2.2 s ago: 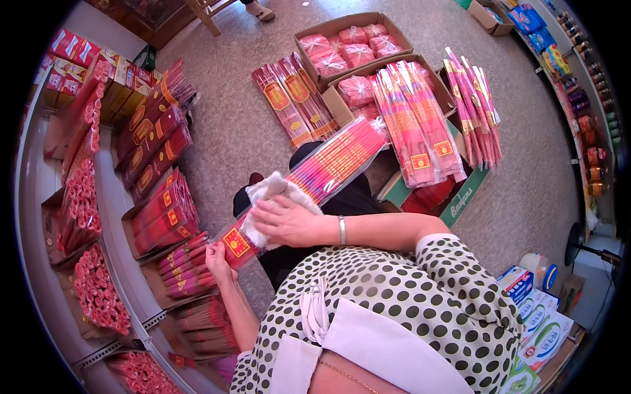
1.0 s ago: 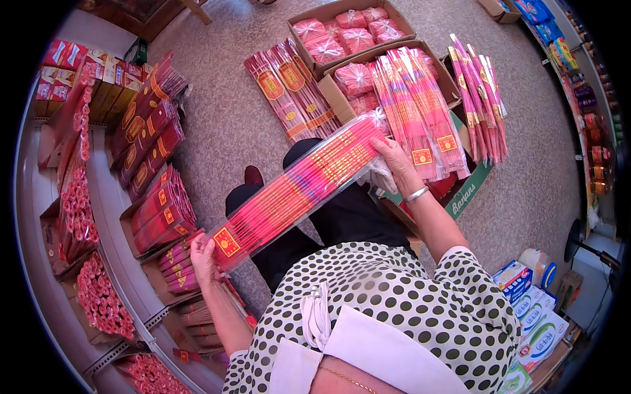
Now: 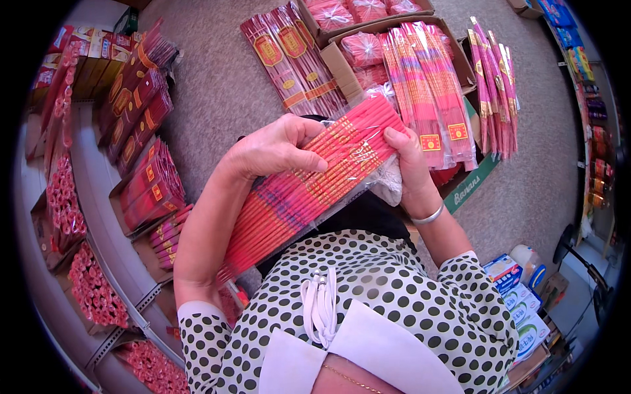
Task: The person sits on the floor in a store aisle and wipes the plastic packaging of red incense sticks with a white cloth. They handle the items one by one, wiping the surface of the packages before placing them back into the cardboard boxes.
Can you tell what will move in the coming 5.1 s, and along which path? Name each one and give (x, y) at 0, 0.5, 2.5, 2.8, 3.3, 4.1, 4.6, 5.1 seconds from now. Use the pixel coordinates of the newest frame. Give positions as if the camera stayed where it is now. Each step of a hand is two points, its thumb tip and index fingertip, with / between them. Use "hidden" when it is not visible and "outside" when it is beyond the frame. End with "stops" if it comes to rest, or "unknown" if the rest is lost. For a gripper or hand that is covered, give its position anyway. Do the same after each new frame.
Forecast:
white cloth: (388, 181) (388, 187) (404, 120) (248, 207) (362, 122) (395, 152) (345, 133) (326, 151)
red incense pack in clear plastic: (301, 192) (308, 188) (284, 199) (291, 185) (283, 195) (280, 198) (278, 198) (271, 203)
left hand: (325, 170)/(337, 150) (327, 174)/(346, 152) (240, 218)/(217, 191) (210, 231)/(196, 219) (217, 225)/(205, 215) (217, 226)/(208, 224) (297, 216)/(274, 181) (269, 229)/(234, 200)
right hand: (387, 129)/(366, 122) (388, 136)/(366, 127) (427, 112)/(416, 91) (246, 243)/(225, 236) (353, 136)/(352, 118) (393, 138)/(386, 121) (357, 134)/(354, 112) (325, 165)/(317, 145)

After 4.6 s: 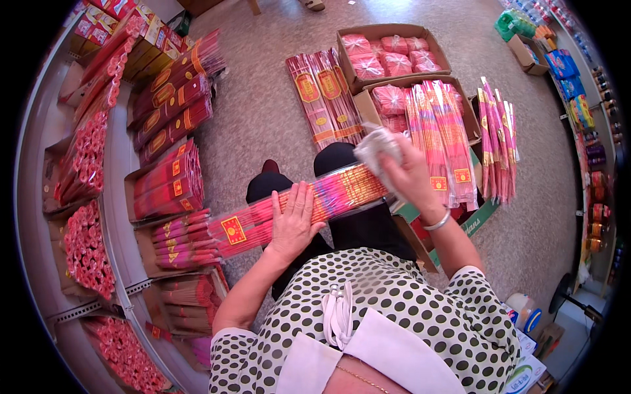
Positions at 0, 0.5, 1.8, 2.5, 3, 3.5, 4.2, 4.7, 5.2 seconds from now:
white cloth: (378, 153) (359, 168) (391, 146) (413, 157) (426, 165) (415, 152) (366, 166) (317, 196) (423, 181)
red incense pack in clear plastic: (308, 205) (304, 205) (311, 203) (312, 203) (312, 202) (297, 170) (298, 205) (313, 200) (313, 201)
left hand: (320, 226)/(309, 189) (292, 233)/(269, 197) (231, 213)/(217, 206) (205, 224)/(199, 217) (211, 230)/(217, 232) (169, 214)/(188, 213) (203, 222)/(202, 215) (218, 217)/(219, 216) (215, 221)/(213, 217)
right hand: (387, 155)/(386, 138) (357, 179)/(353, 161) (392, 150)/(393, 139) (416, 146)/(410, 141) (431, 145)/(419, 149) (418, 142)/(407, 130) (371, 174)/(368, 154) (317, 216)/(306, 193) (426, 173)/(424, 167)

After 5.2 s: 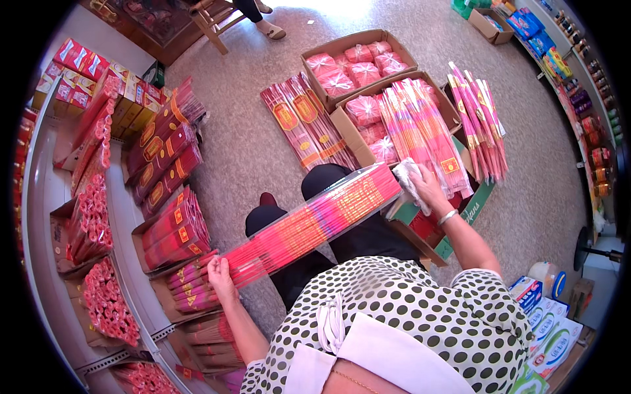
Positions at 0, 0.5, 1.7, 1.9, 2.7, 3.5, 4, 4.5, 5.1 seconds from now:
white cloth: (410, 182) (423, 157) (413, 165) (328, 184) (340, 167) (397, 164) (401, 148) (269, 239) (392, 149)
left hand: (222, 260)/(220, 258) (259, 285)/(245, 256) (251, 266)/(256, 265) (244, 270)/(245, 270) (261, 279)/(258, 275) (262, 274)/(262, 271) (252, 267)/(251, 265) stops
right hand: (411, 174)/(409, 168) (430, 141)/(415, 143) (419, 151)/(410, 150) (334, 189)/(334, 179) (337, 183)/(333, 166) (411, 143)/(397, 143) (415, 131)/(397, 130) (276, 262)/(260, 250) (392, 143)/(390, 143)

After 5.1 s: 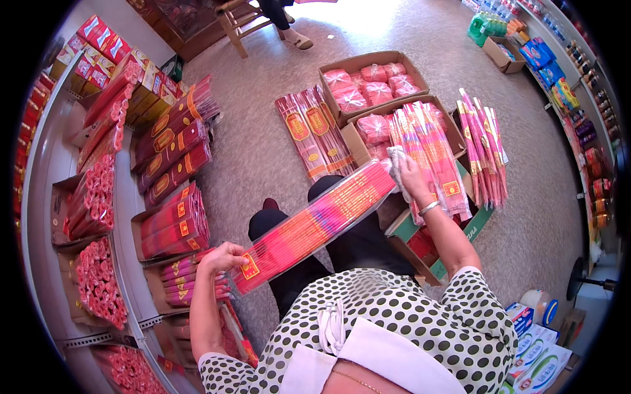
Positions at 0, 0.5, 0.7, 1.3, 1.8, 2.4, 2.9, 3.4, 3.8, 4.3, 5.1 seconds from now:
white cloth: (397, 167) (385, 151) (366, 150) (328, 179) (321, 212) (377, 104) (375, 128) (343, 187) (341, 194) (333, 204) (412, 217)
red incense pack in clear plastic: (314, 227) (317, 198) (335, 149) (314, 117) (300, 147) (317, 184) (316, 205) (240, 231) (195, 244) (175, 227) (175, 227)
left hand: (248, 262)/(250, 262) (264, 260)/(265, 257) (283, 236)/(283, 237) (293, 227)/(295, 223) (301, 252)/(303, 245) (284, 270)/(286, 268) (279, 282)/(283, 278) (249, 276)/(249, 267) (200, 254)/(199, 250) (229, 258)/(240, 261) (259, 263)/(263, 265)
right hand: (398, 161)/(395, 161) (394, 123)/(366, 115) (378, 98)/(341, 96) (327, 182)/(320, 166) (319, 218)/(313, 202) (373, 105)/(371, 90) (366, 124)/(363, 110) (345, 168)/(339, 162) (342, 183)/(340, 172) (335, 196)/(334, 185) (417, 203)/(412, 203)

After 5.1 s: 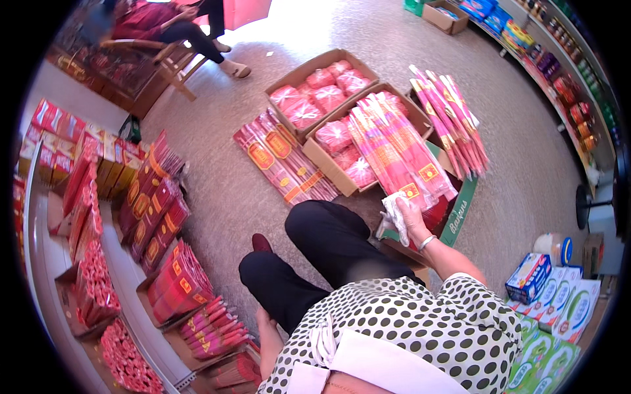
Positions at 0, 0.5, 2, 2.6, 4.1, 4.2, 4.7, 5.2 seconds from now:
white cloth: (395, 214) (434, 203) (441, 184) (393, 237) (310, 225) (345, 187) (367, 186) (285, 241)
red incense pack in clear plastic: (409, 146) (409, 146) (406, 143) (373, 164) (299, 240) (298, 241) (300, 255) (293, 269)
left hand: (265, 300)/(269, 301) (225, 286)/(230, 285) (250, 236)/(255, 230) (368, 209)/(373, 207) (235, 294)/(235, 295) (232, 293)/(233, 294) (228, 304)/(227, 303) (226, 311)/(233, 308)
right hand: (397, 199)/(392, 201) (437, 192)/(441, 189) (441, 174)/(442, 173) (396, 208)/(384, 212) (306, 249)/(292, 231) (334, 204)/(330, 184) (360, 181)/(355, 169) (295, 240)/(278, 222)

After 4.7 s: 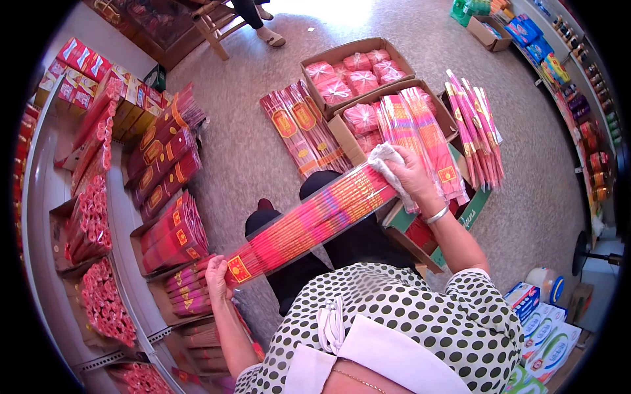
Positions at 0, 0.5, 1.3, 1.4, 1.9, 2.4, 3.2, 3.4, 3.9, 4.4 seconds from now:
white cloth: (389, 169) (300, 202) (351, 183) (362, 171) (403, 173) (408, 187) (259, 252) (306, 226) (340, 203) (238, 261)
red incense pack in clear plastic: (309, 223) (295, 238) (300, 230) (304, 227) (306, 225) (294, 221) (313, 226) (310, 230) (307, 230) (315, 224)
left hand: (224, 258)/(223, 258) (220, 265)/(228, 264) (222, 265)/(228, 263) (221, 264)/(227, 261) (215, 270)/(217, 267) (194, 274)/(204, 268) (223, 254)/(229, 253) (222, 255)/(228, 254) (222, 255)/(228, 255) (203, 262)/(224, 252)
right hand: (384, 163)/(381, 151) (309, 204)/(298, 182) (342, 195)/(340, 174) (366, 171)/(367, 156) (396, 149)/(387, 160) (408, 174)/(400, 171) (266, 275)/(246, 263) (307, 246)/(291, 225) (332, 218)/(327, 195) (242, 281)/(222, 270)

